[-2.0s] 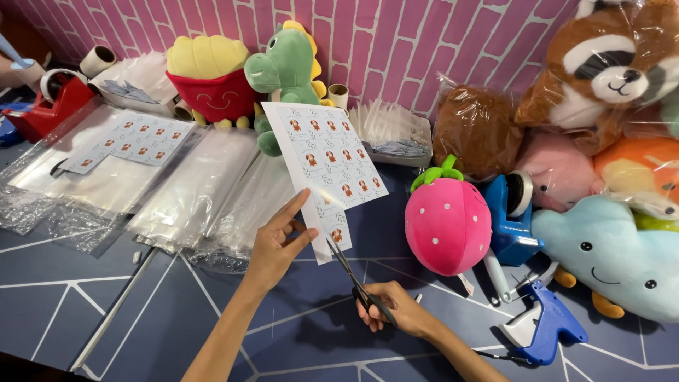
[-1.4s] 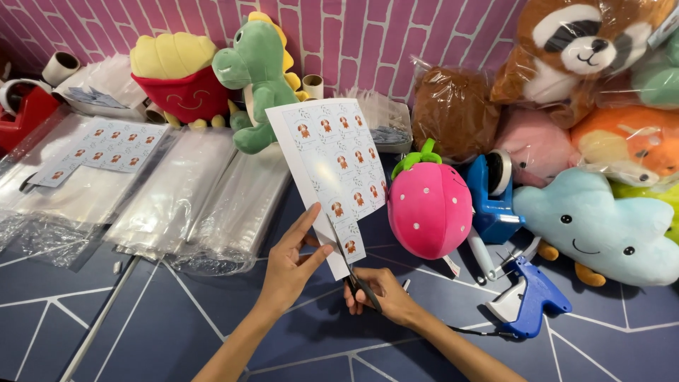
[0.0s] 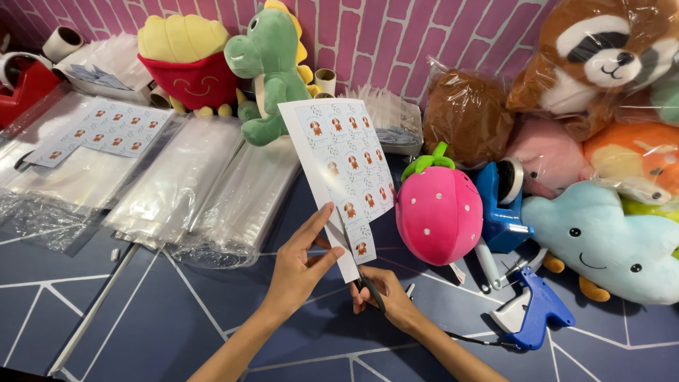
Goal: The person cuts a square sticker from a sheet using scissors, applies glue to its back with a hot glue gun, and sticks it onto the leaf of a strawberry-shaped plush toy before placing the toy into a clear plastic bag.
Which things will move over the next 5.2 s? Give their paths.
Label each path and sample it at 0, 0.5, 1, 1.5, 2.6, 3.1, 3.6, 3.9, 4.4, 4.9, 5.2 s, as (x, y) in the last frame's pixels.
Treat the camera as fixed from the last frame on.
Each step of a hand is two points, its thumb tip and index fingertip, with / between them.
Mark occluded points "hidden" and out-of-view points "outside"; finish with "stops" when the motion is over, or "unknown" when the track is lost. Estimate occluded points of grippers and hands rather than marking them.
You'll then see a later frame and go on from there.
printed sticker sheet with white border: (344, 168) (343, 167) (339, 169) (339, 169) (339, 169) (301, 151) (280, 150) (294, 143) (345, 183) (350, 209) (347, 205)
black-handled scissors: (359, 272) (360, 272) (360, 271) (360, 273) (357, 271) (345, 277) (352, 267) (368, 254) (374, 253) (357, 263) (359, 262)
left hand: (343, 251)/(331, 206) (341, 251)/(330, 205) (342, 249)/(328, 202) (342, 249)/(325, 199) (339, 248)/(325, 198) (307, 227)/(287, 185) (277, 213)/(249, 173) (288, 214)/(263, 172) (299, 216)/(285, 205) (304, 229)/(295, 206) (309, 230)/(292, 224)
right hand: (357, 291)/(356, 296) (355, 291)/(357, 296) (354, 291)/(358, 295) (354, 290)/(360, 297) (350, 288)/(361, 296) (344, 294)/(351, 302) (354, 291)/(354, 300) (358, 284)/(356, 280) (366, 280)/(360, 281) (352, 290)/(351, 292) (356, 288)/(353, 290)

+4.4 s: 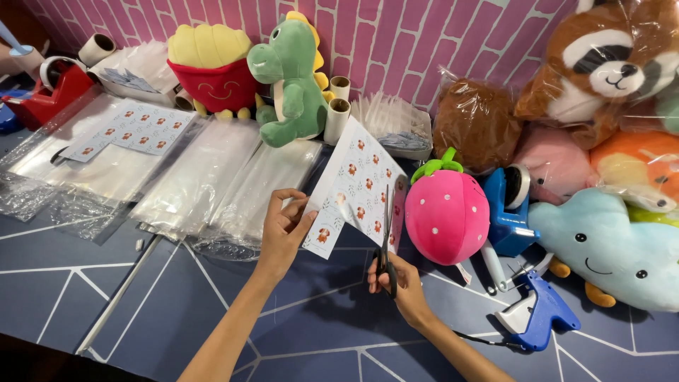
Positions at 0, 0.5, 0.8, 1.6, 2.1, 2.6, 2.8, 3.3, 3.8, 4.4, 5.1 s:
printed sticker sheet with white border: (359, 183) (362, 209) (359, 205) (363, 207) (363, 207) (367, 206) (367, 206) (365, 197) (354, 176) (370, 192) (373, 191)
black-handled scissors: (384, 249) (368, 259) (370, 258) (374, 251) (374, 246) (376, 245) (375, 246) (380, 248) (363, 267) (349, 254) (349, 256)
left hand: (315, 212)/(302, 201) (318, 226)/(310, 204) (323, 227)/(307, 222) (316, 248)/(305, 229) (319, 247)/(310, 222) (323, 228)/(311, 211) (324, 230)/(315, 217) (315, 214)/(319, 198) (297, 201)/(306, 192) (331, 221)/(304, 187) (330, 221)/(303, 180)
right hand: (376, 275)/(370, 276) (363, 284)/(361, 287) (367, 282)/(363, 285) (365, 264)/(366, 274) (362, 259)/(372, 269) (365, 260)/(374, 267) (364, 260)/(374, 268) (369, 270)/(372, 273) (367, 291)/(370, 300) (352, 283)/(343, 282) (349, 282)/(347, 283)

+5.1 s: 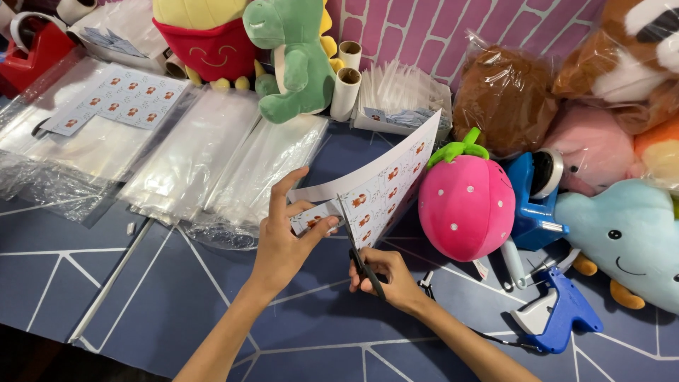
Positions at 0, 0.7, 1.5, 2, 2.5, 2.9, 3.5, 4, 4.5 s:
left hand: (335, 218)/(304, 169) (339, 219)/(325, 202) (337, 221)/(327, 202) (336, 220)/(328, 200) (329, 214)/(321, 195) stops
right hand: (355, 285)/(353, 280) (355, 288)/(356, 286) (356, 288)/(342, 274) (358, 286)/(345, 273) (355, 280)/(345, 277) (357, 282)/(339, 272) (356, 283)/(336, 262) stops

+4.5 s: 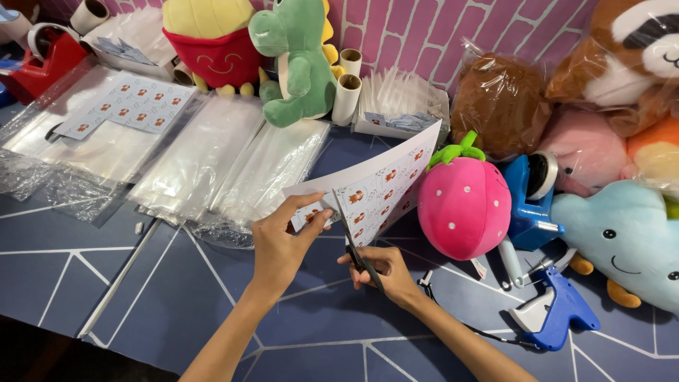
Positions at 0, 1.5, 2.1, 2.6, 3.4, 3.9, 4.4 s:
right hand: (355, 277)/(341, 261) (353, 275)/(341, 258) (351, 272)/(341, 258) (352, 271)/(343, 261) (351, 269)/(345, 264) (351, 268)/(347, 269) (351, 268)/(350, 273)

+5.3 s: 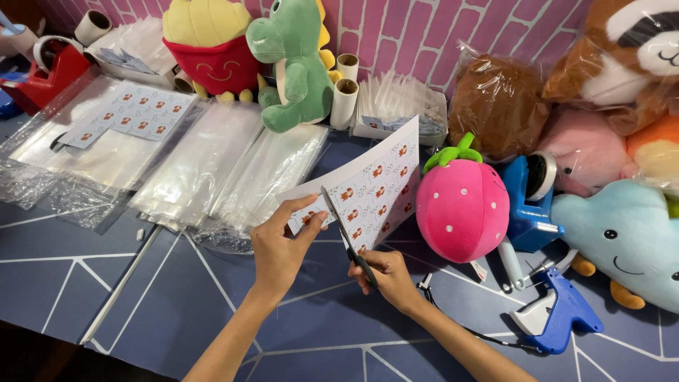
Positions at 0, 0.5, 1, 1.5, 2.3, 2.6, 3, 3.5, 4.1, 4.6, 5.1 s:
printed sticker sheet with white border: (375, 184) (371, 183) (374, 183) (373, 183) (375, 179) (377, 179) (372, 179) (374, 179) (374, 179) (367, 197) (367, 197)
black-handled scissors: (351, 249) (351, 249) (352, 250) (354, 249) (356, 249) (357, 249) (358, 248) (357, 248) (358, 246) (357, 245) (399, 263)
left hand: (323, 214)/(315, 199) (322, 215)/(315, 200) (322, 215)/(316, 199) (328, 218)/(318, 200) (325, 217)/(317, 200) (325, 216)/(317, 199) (325, 215)/(317, 199) (324, 214)/(319, 197) (329, 218)/(324, 197) (308, 200)/(309, 188) (315, 212)/(312, 187)
right hand: (347, 267)/(357, 281) (350, 266)/(354, 277) (349, 272)/(358, 280) (353, 272)/(359, 284) (354, 271)/(367, 280) (353, 269)/(368, 279) (353, 269)/(368, 279) (354, 269)/(369, 278) (354, 265)/(362, 275) (361, 256)/(360, 278) (413, 286)/(421, 299)

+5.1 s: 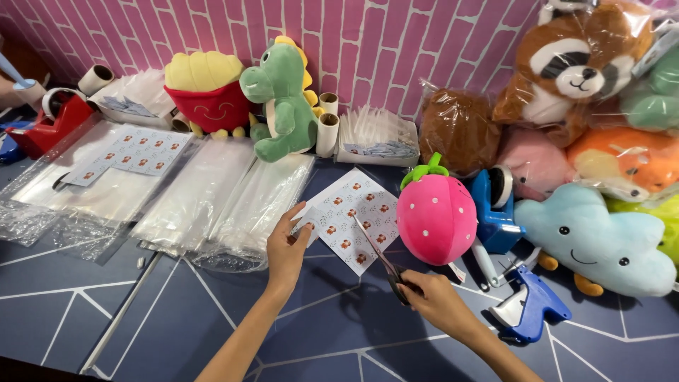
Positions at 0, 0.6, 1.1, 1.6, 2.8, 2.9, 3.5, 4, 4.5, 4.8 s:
black-handled scissors: (386, 265) (492, 336) (614, 337) (606, 325) stops
small square bear sticker: (304, 229) (361, 261) (413, 274) (420, 277) (408, 279) (409, 278) (410, 277) (408, 259) (423, 249) (429, 230)
blue and white tagging gun: (535, 302) (535, 302) (535, 302) (535, 302) (538, 302) (539, 301) (539, 303) (548, 313) (586, 286) (528, 268)
left hand: (309, 225)/(305, 203) (356, 254)/(353, 249) (406, 267)/(402, 259) (414, 270)/(408, 260) (400, 270)/(398, 270) (402, 270)/(399, 271) (401, 269)/(399, 270) (397, 251)/(394, 252) (414, 239)/(413, 236) (421, 218)/(420, 212)
right hand: (401, 287)/(409, 297) (513, 364)/(513, 346) (620, 361)/(631, 359) (600, 329)/(609, 329) (529, 298)/(556, 332) (518, 304)/(557, 343) (528, 309)/(559, 322) (555, 316)/(564, 314) (589, 299)/(577, 278) (496, 276)/(501, 251)

